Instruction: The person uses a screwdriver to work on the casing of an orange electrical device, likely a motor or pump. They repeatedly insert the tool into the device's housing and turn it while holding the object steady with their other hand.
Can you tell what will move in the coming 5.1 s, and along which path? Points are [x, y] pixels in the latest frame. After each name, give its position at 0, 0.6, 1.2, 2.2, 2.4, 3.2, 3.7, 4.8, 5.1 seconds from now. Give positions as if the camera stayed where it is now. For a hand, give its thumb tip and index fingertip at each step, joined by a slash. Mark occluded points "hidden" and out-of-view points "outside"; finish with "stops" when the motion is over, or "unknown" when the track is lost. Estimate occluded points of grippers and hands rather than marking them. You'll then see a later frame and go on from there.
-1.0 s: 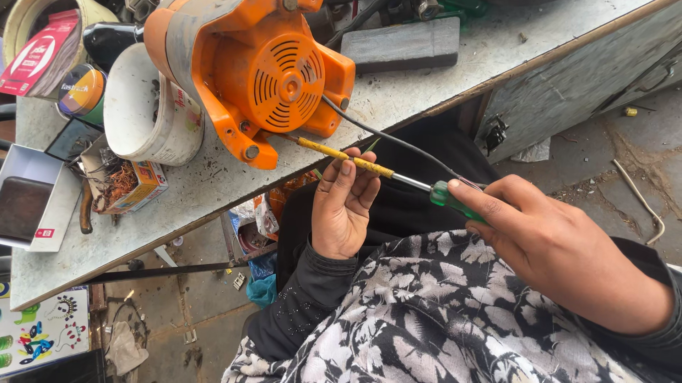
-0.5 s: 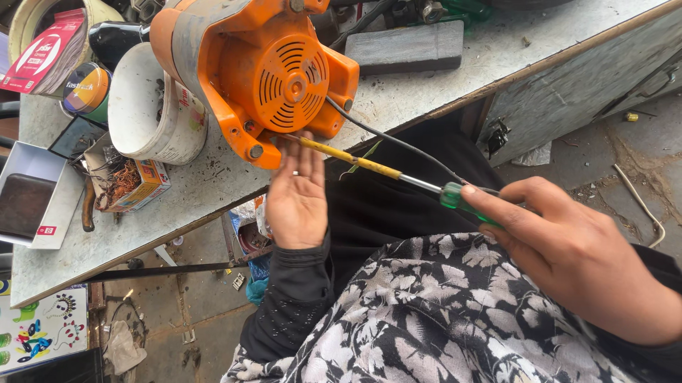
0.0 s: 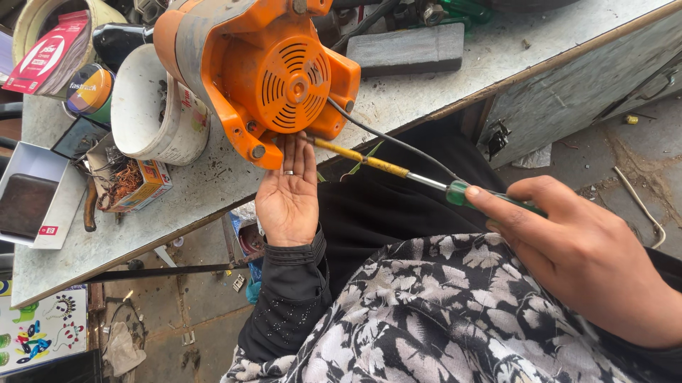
green-handled screwdriver with yellow shaft: [409, 174] [396, 180] [392, 179] [415, 178] [411, 184] [466, 143] [460, 132] [371, 197] [387, 197]
orange and grey mixer motor base: [261, 66] [261, 66] [261, 66] [261, 66] [261, 66] [261, 66] [261, 66] [249, 78] [260, 83]
left hand: [270, 159]/[282, 137] [268, 157]/[281, 137] [265, 156]/[281, 135] [266, 162]/[280, 139] [261, 171]/[270, 149] [312, 176]/[301, 154] [279, 161]/[249, 140] [180, 157]/[211, 132] [201, 144]/[233, 107]
right hand: [498, 234]/[468, 190] [498, 239]/[459, 201] [495, 237]/[452, 200] [517, 244]/[479, 205] [508, 246]/[470, 205] [596, 222]/[583, 172] [581, 204]/[572, 158] [424, 243]/[403, 202] [426, 237]/[405, 196]

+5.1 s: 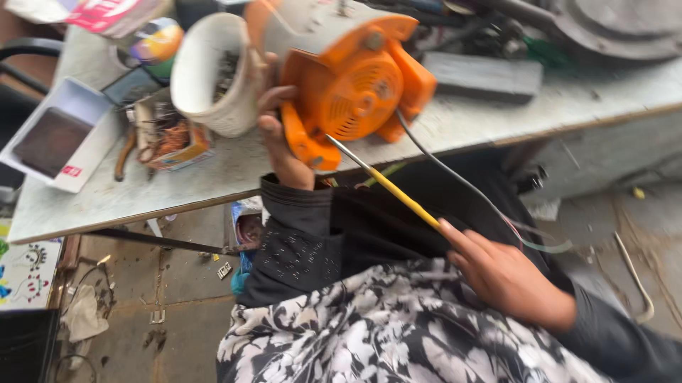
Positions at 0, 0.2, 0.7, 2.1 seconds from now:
green-handled screwdriver with yellow shaft: [424, 216] [424, 207] [417, 201] [443, 208]
left hand: [260, 122]/[297, 91] [265, 123]/[303, 88] [270, 120]/[302, 81] [322, 137]/[272, 100]
right hand: [454, 265]/[445, 220] [455, 258]/[447, 224] [452, 242]/[439, 200] [468, 245]/[455, 201]

